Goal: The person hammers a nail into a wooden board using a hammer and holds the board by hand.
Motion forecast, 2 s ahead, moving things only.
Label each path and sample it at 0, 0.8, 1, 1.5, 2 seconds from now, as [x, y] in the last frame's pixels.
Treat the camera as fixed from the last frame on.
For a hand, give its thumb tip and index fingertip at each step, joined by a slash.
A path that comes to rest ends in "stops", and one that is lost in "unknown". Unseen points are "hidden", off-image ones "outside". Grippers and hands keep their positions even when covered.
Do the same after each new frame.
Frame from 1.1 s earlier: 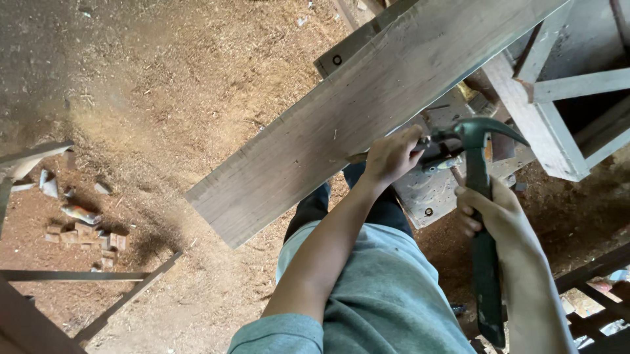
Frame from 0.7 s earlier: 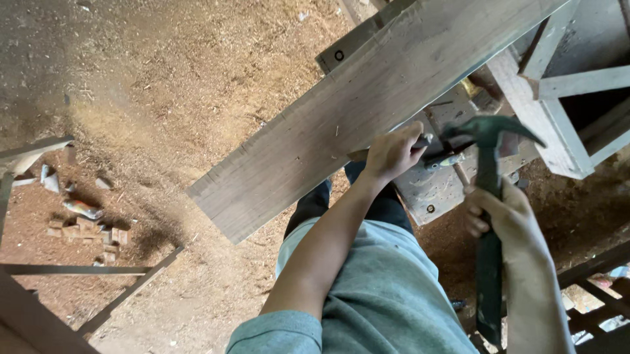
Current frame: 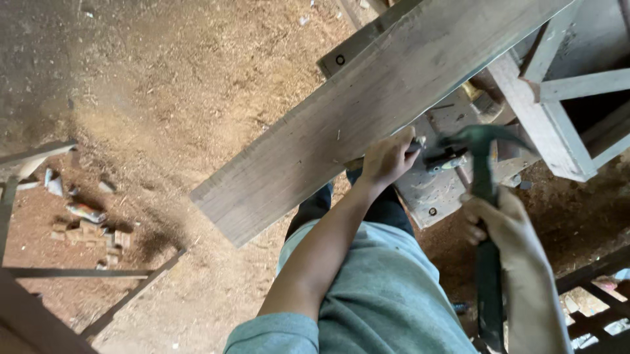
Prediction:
claw hammer with dark handle: [485, 206] [473, 204] [484, 197] [485, 211] [477, 219]
left hand: [420, 143]/[410, 140] [412, 140]/[402, 136] [422, 143]/[412, 139] [427, 153]/[419, 148] [427, 160]/[414, 161]
right hand: [462, 195]/[471, 194] [453, 200]/[461, 197] [464, 200]/[471, 195] [461, 208]/[471, 207] [452, 220]/[460, 222]

